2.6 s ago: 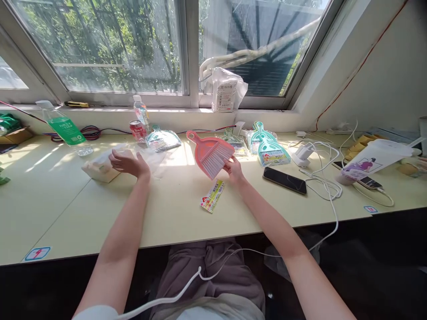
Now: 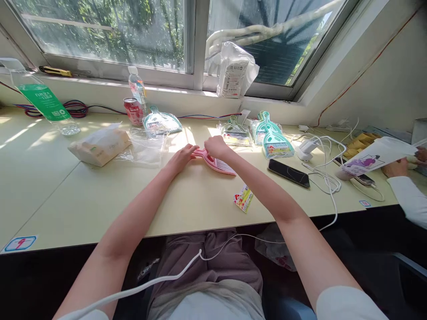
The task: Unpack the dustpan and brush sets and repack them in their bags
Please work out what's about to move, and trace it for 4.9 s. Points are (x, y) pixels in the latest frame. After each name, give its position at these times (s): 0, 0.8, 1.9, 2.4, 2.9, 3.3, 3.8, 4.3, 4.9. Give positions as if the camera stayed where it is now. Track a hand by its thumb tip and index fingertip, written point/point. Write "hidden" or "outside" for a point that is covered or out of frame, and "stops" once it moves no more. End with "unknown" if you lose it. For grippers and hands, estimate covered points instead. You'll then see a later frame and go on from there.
pink dustpan: (216, 164) (216, 161) (205, 149) (208, 150) (208, 148) (204, 145) (200, 136) (208, 137) (201, 153)
pink hand brush: (217, 162) (217, 161) (207, 151) (208, 153) (208, 152) (205, 147) (201, 137) (209, 138) (202, 153)
colorful label card: (244, 197) (244, 197) (244, 197) (246, 189) (233, 177) (209, 157) (210, 145) (217, 143) (212, 155)
left hand: (195, 156)/(200, 150) (195, 156)/(202, 158) (202, 154)/(203, 149) (201, 146)/(205, 144) (204, 145)/(206, 140) (205, 152)/(204, 143) (199, 146)/(194, 132) (168, 134)/(166, 127) (179, 153)/(175, 153)
right hand: (212, 157)/(211, 151) (213, 154)/(213, 159) (221, 147)/(219, 146) (255, 182)/(253, 174) (232, 169)/(230, 164) (214, 151)/(216, 150) (214, 144)/(216, 141) (214, 148)/(215, 144) (212, 157)/(209, 152)

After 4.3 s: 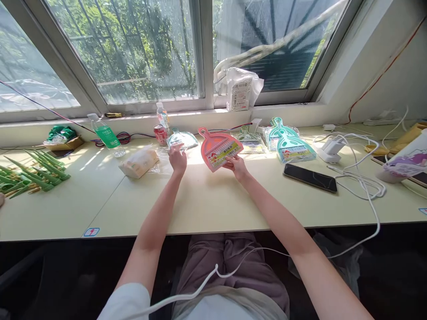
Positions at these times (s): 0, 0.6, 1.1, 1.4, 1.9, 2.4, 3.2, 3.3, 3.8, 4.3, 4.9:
pink dustpan: (219, 148) (214, 164) (210, 165) (209, 162) (212, 156) (221, 147) (225, 145) (223, 147) (216, 151) (211, 158) (206, 163)
pink hand brush: (220, 149) (214, 164) (211, 165) (210, 162) (213, 157) (222, 148) (226, 147) (223, 148) (217, 152) (212, 158) (207, 163)
colorful label card: (223, 154) (220, 164) (219, 166) (217, 162) (218, 158) (228, 152) (230, 151) (229, 152) (222, 155) (219, 160) (215, 165)
clear plastic bag: (168, 160) (175, 163) (175, 156) (186, 146) (205, 144) (219, 143) (224, 141) (221, 143) (215, 148) (211, 156) (206, 162)
left hand: (185, 150)/(184, 145) (196, 165)/(193, 165) (188, 157)/(190, 158) (190, 154)/(193, 153) (202, 151)/(197, 143) (207, 151)/(214, 151) (209, 151)/(196, 141) (213, 155)/(206, 142) (211, 158)/(211, 152) (209, 162)/(213, 155) (206, 162)/(209, 159)
right hand: (225, 158)/(225, 155) (223, 166)/(221, 162) (220, 168)/(219, 165) (217, 165)/(217, 162) (216, 162)/(218, 161) (223, 157)/(224, 157) (228, 156)/(229, 155) (225, 157)/(226, 156) (219, 161)/(220, 160) (214, 165)/(216, 163) (212, 168)/(212, 167)

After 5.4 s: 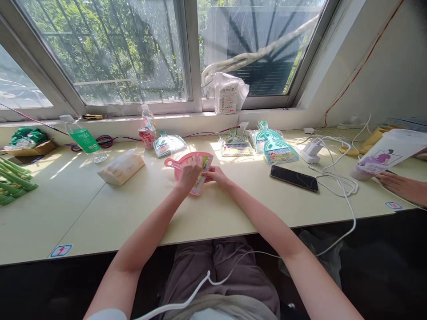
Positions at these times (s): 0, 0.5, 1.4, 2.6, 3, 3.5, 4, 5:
pink dustpan: (193, 169) (194, 168) (198, 160) (207, 151) (207, 153) (208, 152) (201, 155) (199, 158)
pink hand brush: (194, 169) (195, 169) (200, 161) (207, 153) (208, 155) (209, 153) (201, 156) (200, 159)
colorful label card: (202, 172) (204, 171) (209, 159) (211, 158) (210, 160) (212, 159) (204, 161) (201, 163)
clear plastic bag: (193, 168) (194, 168) (198, 158) (207, 151) (207, 153) (208, 153) (201, 156) (201, 159)
left hand: (196, 164)/(200, 161) (198, 165)/(203, 158) (202, 169)/(209, 158) (199, 155)/(202, 154) (193, 155)/(199, 153) (202, 160)/(205, 157) (195, 160)/(194, 155) (194, 162)/(196, 164)
right hand: (200, 174)/(201, 172) (201, 172)/(202, 171) (206, 168)/(206, 166) (212, 161)/(213, 160) (212, 162)/(212, 160) (213, 161)/(214, 159) (217, 158)/(213, 164) (218, 160)/(217, 162)

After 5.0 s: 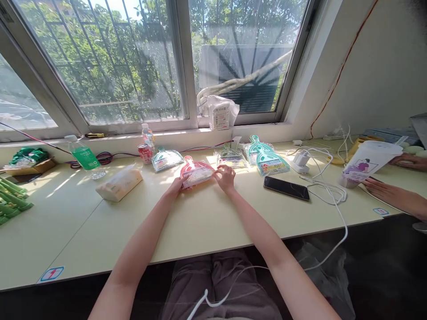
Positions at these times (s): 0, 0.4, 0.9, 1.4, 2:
pink dustpan: (196, 172) (201, 173) (204, 173) (206, 169) (231, 158)
pink hand brush: (197, 173) (202, 174) (204, 175) (206, 170) (231, 159)
colorful label card: (198, 178) (203, 179) (204, 179) (207, 177) (231, 165)
clear plastic bag: (197, 173) (202, 174) (204, 174) (206, 170) (230, 157)
left hand: (192, 176)/(193, 178) (200, 180)/(200, 178) (194, 173)/(200, 178) (201, 180)/(195, 170) (204, 187)/(206, 184)
right hand: (214, 174)/(213, 175) (217, 171)/(216, 173) (216, 175)/(215, 173) (220, 176)/(222, 171) (244, 164)/(248, 161)

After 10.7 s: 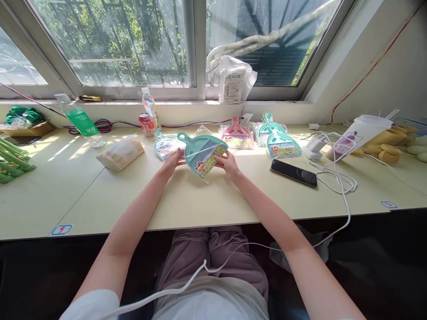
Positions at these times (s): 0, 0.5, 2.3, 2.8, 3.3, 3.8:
teal dustpan: (203, 153) (213, 146) (207, 168) (196, 163) (201, 170) (222, 176)
teal hand brush: (204, 155) (214, 147) (206, 167) (242, 164) (242, 173) (222, 174)
colorful label card: (210, 161) (220, 154) (290, 172) stops
clear plastic bag: (199, 151) hidden (132, 141) stops
right hand: (213, 156)/(217, 151) (222, 151)/(225, 149) (215, 151)/(213, 163) (246, 142)/(242, 155) (237, 165)/(242, 167) (214, 168)/(217, 167)

